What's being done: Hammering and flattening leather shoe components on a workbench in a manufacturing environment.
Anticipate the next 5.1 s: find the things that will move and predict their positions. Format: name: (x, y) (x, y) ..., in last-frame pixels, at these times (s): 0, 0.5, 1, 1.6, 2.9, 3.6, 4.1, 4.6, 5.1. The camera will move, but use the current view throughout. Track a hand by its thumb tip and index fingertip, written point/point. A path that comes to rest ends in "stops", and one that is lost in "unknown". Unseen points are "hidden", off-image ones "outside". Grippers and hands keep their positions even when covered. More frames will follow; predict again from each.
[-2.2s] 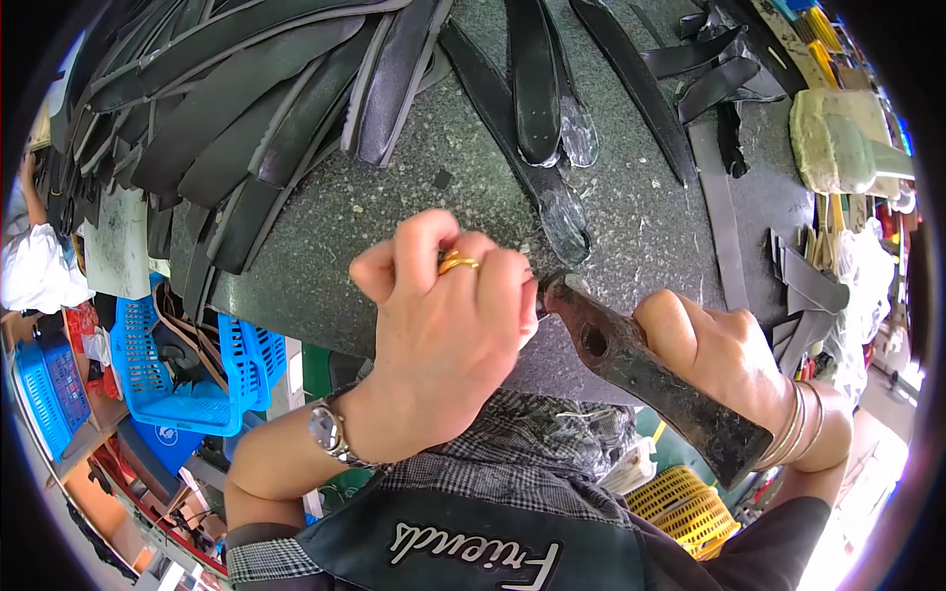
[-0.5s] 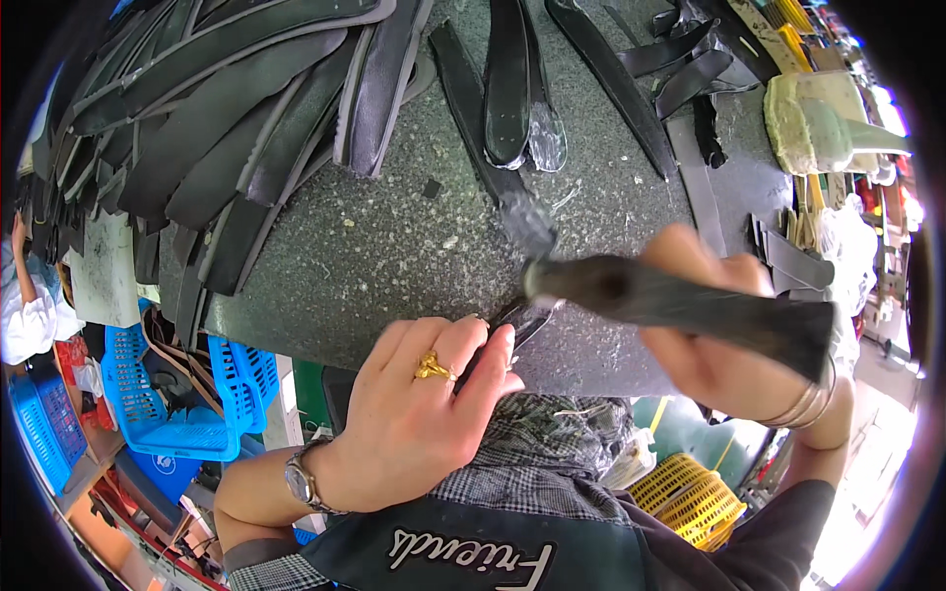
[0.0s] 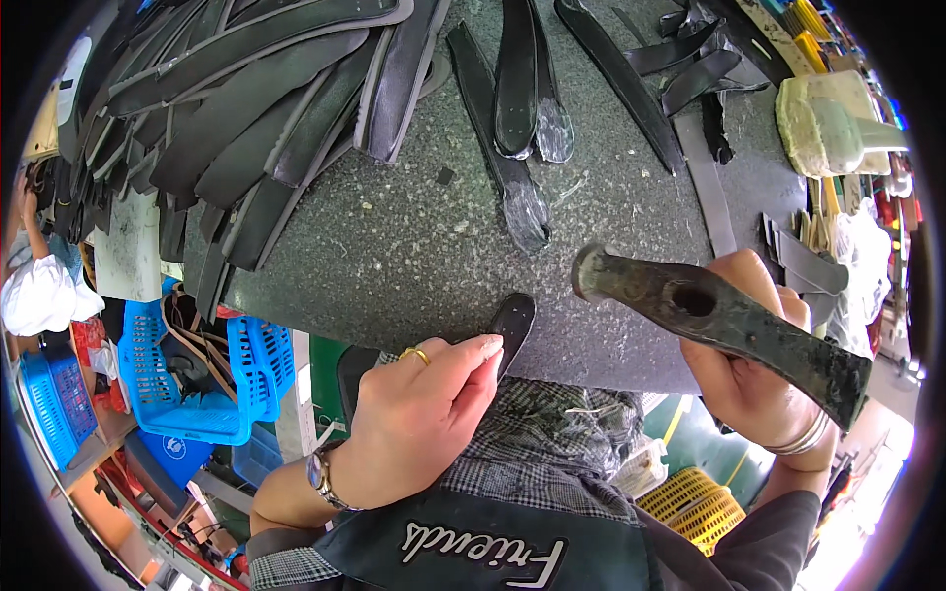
metal cobbler's hammer: (712, 310) (648, 348) (776, 296) (646, 418) (664, 404) (673, 384) (674, 393) (696, 350) (757, 331)
black leather strap with rounded tip: (506, 337) (496, 337) (519, 328) (562, 328) (557, 328) (564, 329) (573, 334) (558, 331) (521, 349)
left hand: (487, 362)/(490, 342) (490, 364)/(490, 340) (451, 383)/(465, 349) (537, 348)/(557, 325) (531, 366)/(560, 329) (534, 355)/(560, 322) (537, 354)/(559, 317) (537, 371)/(549, 346) (515, 322)/(511, 278)
right hand: (682, 328)/(685, 307) (615, 338)/(628, 322) (726, 332)/(741, 270) (652, 404)/(671, 396) (639, 401)/(681, 385) (642, 383)/(679, 365) (658, 379)/(685, 357) (678, 346)/(691, 325) (721, 339)/(724, 325)

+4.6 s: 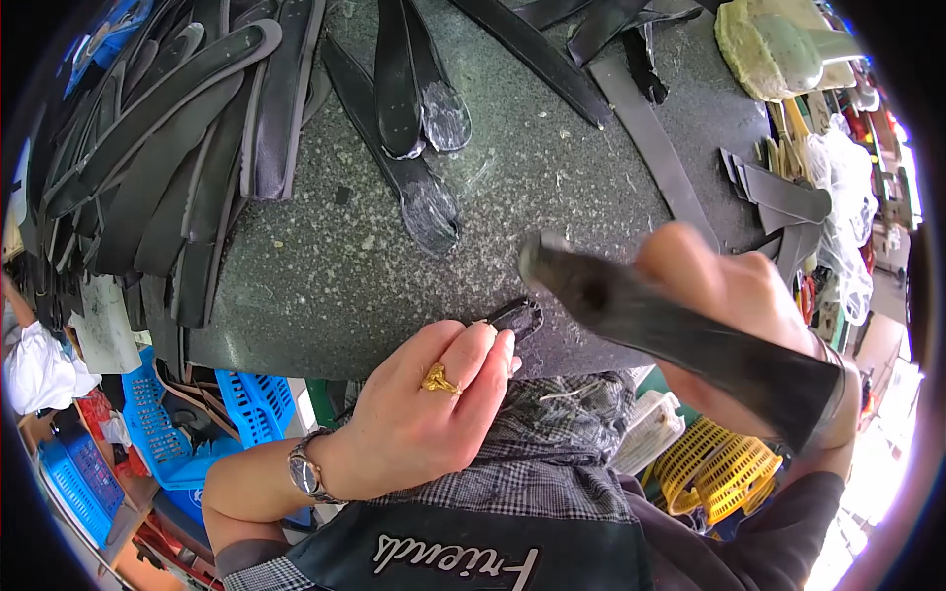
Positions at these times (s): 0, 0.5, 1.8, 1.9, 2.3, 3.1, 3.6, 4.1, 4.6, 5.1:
metal cobbler's hammer: (658, 325) (735, 290) (634, 410) (635, 411) (666, 367) (661, 358) (704, 283) (737, 200) (734, 182) (734, 182)
black leather strap with rounded tip: (508, 322) (467, 350) (550, 328) (552, 329) (500, 326) (514, 320) (525, 299) (501, 323) (698, 214) (806, 171)
grey lining strip: (655, 148) (655, 148) (655, 148) (655, 148) (655, 148) (655, 148) (655, 148) (655, 148) (668, 132) (622, 219)
left hand: (496, 367)/(499, 341) (457, 323)/(441, 278) (507, 340)/(540, 309) (503, 345)/(539, 313) (506, 340)/(531, 310) (500, 369)/(511, 344) (471, 333)/(491, 307) (488, 319)/(494, 286) (583, 147)/(619, 133) (545, 287)/(583, 255)
right hand: (637, 323)/(645, 297) (690, 303)/(691, 288) (635, 385)/(654, 381) (635, 386)/(655, 381) (629, 374)/(673, 354) (628, 344)/(660, 317) (680, 275)/(698, 248) (716, 235)/(745, 174) (760, 257)/(765, 254) (829, 248)/(811, 228)

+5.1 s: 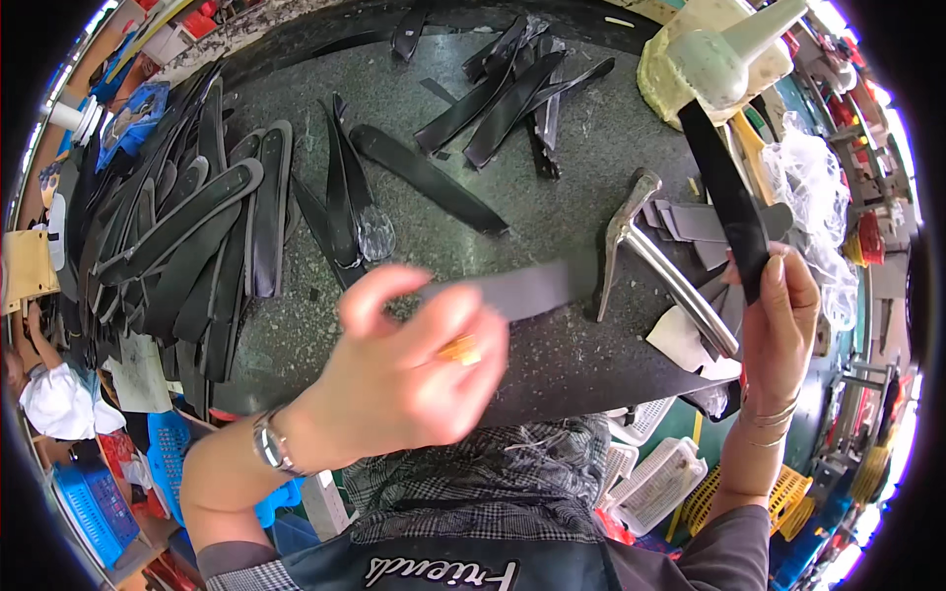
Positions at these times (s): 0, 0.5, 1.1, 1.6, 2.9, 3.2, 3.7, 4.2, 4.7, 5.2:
black leather strap with rounded tip: (727, 192) (513, 304) (498, 305) (425, 394) (469, 372) (487, 367) (493, 360) (468, 375) (441, 373) (409, 365)
grey lining strip: (517, 291) (462, 362) (472, 374) (407, 381) (473, 388) (490, 383) (497, 370) (452, 371) (413, 376) (392, 351)
left hand: (462, 352)/(486, 325) (408, 433)/(425, 411) (402, 444)/(427, 418) (434, 484)/(419, 479) (414, 448)/(417, 410) (449, 438)/(456, 383) (459, 401)/(453, 343) (447, 416)/(447, 402) (418, 418)/(423, 396) (361, 366)/(357, 342)
right hand: (765, 263)/(744, 249) (525, 320)/(517, 272) (517, 325)/(498, 304) (418, 397)/(444, 403) (550, 333)/(586, 268) (551, 403)/(547, 356) (559, 356)/(576, 290) (476, 339)/(474, 348) (437, 320)/(431, 318) (428, 314)/(428, 306)

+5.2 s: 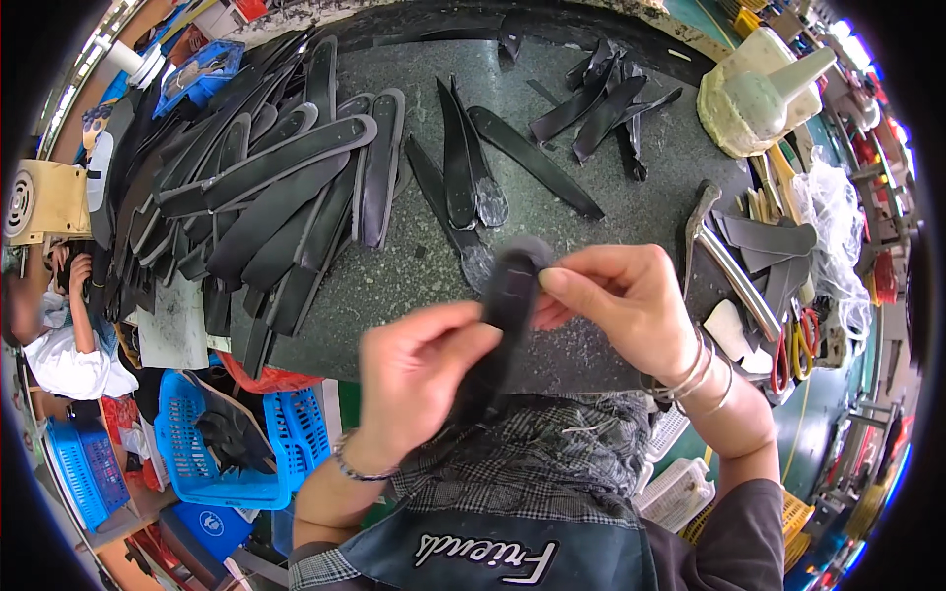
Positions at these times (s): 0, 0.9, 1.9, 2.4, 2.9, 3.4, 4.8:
metal cobbler's hammer: (715, 254) (715, 254) (674, 374) (653, 390) (629, 399) (626, 391) (633, 415)
black leather strap with rounded tip: (498, 337) (330, 185) stops
grey lining strip: (492, 318) (318, 187) stops
black leather strap with rounded tip: (537, 161) (613, 294) (566, 361) (556, 363) (582, 352) (538, 361) (590, 353)
left hand: (470, 325)/(468, 302) (513, 260)/(523, 207) (523, 369)/(529, 350) (519, 392)/(530, 362) (519, 389)/(515, 358) (519, 390)/(524, 363) (508, 347)/(511, 330)
right hand: (549, 277)/(540, 274) (685, 340)/(670, 330) (655, 387)/(656, 342) (636, 380)/(654, 362) (618, 388)/(638, 371) (609, 378)/(630, 361) (618, 397)/(640, 386)

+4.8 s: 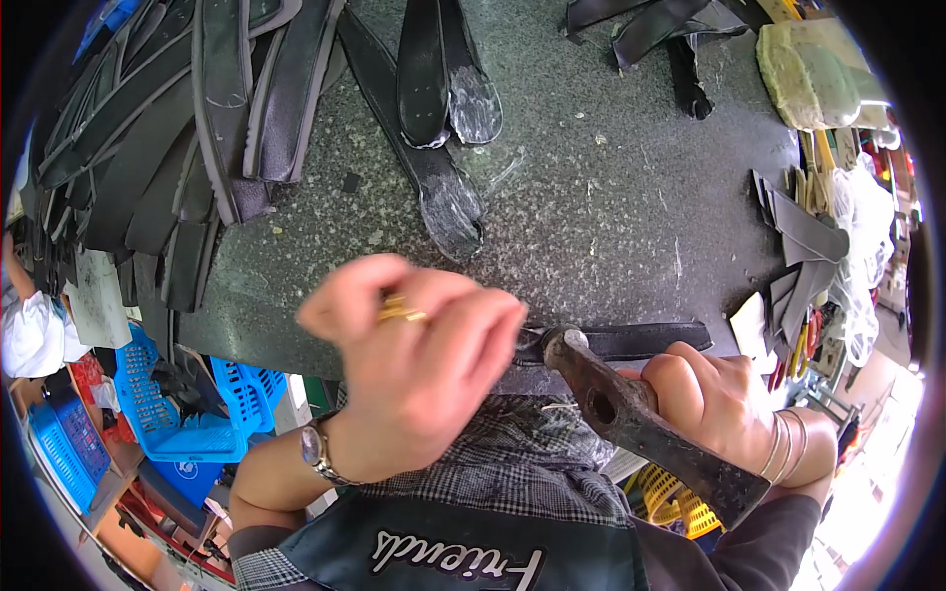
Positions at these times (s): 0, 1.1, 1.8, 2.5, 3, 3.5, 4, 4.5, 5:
metal cobbler's hammer: (639, 426) (651, 404) (621, 403) (631, 404) (673, 400) (648, 394) (650, 391) (628, 403) (607, 429)
black leather strap with rounded tip: (599, 343) (533, 347) (493, 338) (532, 359) (549, 367) (546, 367) (546, 370) (532, 375) (525, 399)
left hand: (483, 316)/(491, 302) (497, 365)/(506, 343) (477, 363)/(504, 346) (483, 368)/(507, 351) (510, 348)/(519, 326) (501, 353)/(511, 334) (485, 353)/(512, 344) (478, 369)/(507, 360) (492, 393)/(513, 379)
right hand: (622, 397)/(654, 393) (634, 384)/(662, 367) (635, 370)/(648, 359) (640, 374)/(642, 356) (642, 381)/(671, 366) (619, 384)/(668, 373) (638, 372)/(668, 361) (621, 372)/(649, 363) (626, 365)/(642, 353)

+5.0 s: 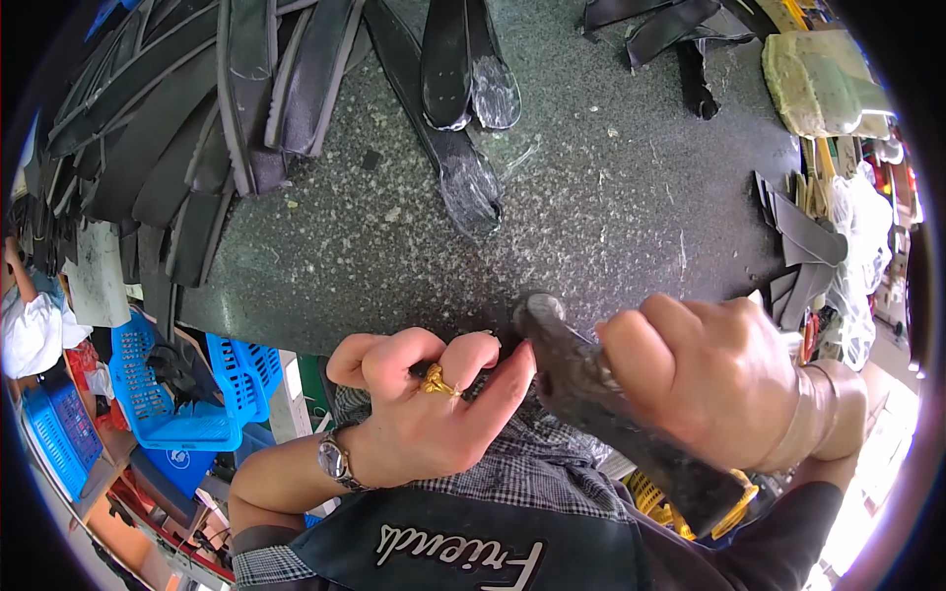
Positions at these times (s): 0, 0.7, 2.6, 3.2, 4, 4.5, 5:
metal cobbler's hammer: (613, 414) (664, 407) (710, 193) stops
black leather strap with rounded tip: (529, 387) (561, 368) (600, 355) (782, 273) (821, 338) (523, 349) (561, 338)
grey lining strip: (809, 232) (809, 232) (809, 232) (811, 238) (603, 312) (531, 318) (546, 311)
left hand: (496, 381)/(519, 366) (535, 345)/(541, 304) (536, 400)/(538, 361) (761, 216)/(767, 212) (490, 391)/(523, 370) (435, 401)/(485, 378) (441, 396)/(472, 379)
right hand: (632, 353)/(648, 339) (634, 410)/(669, 389) (645, 377)/(687, 305) (783, 288)/(793, 266) (801, 361)/(815, 323) (525, 360)/(554, 359) (574, 350)/(608, 337)

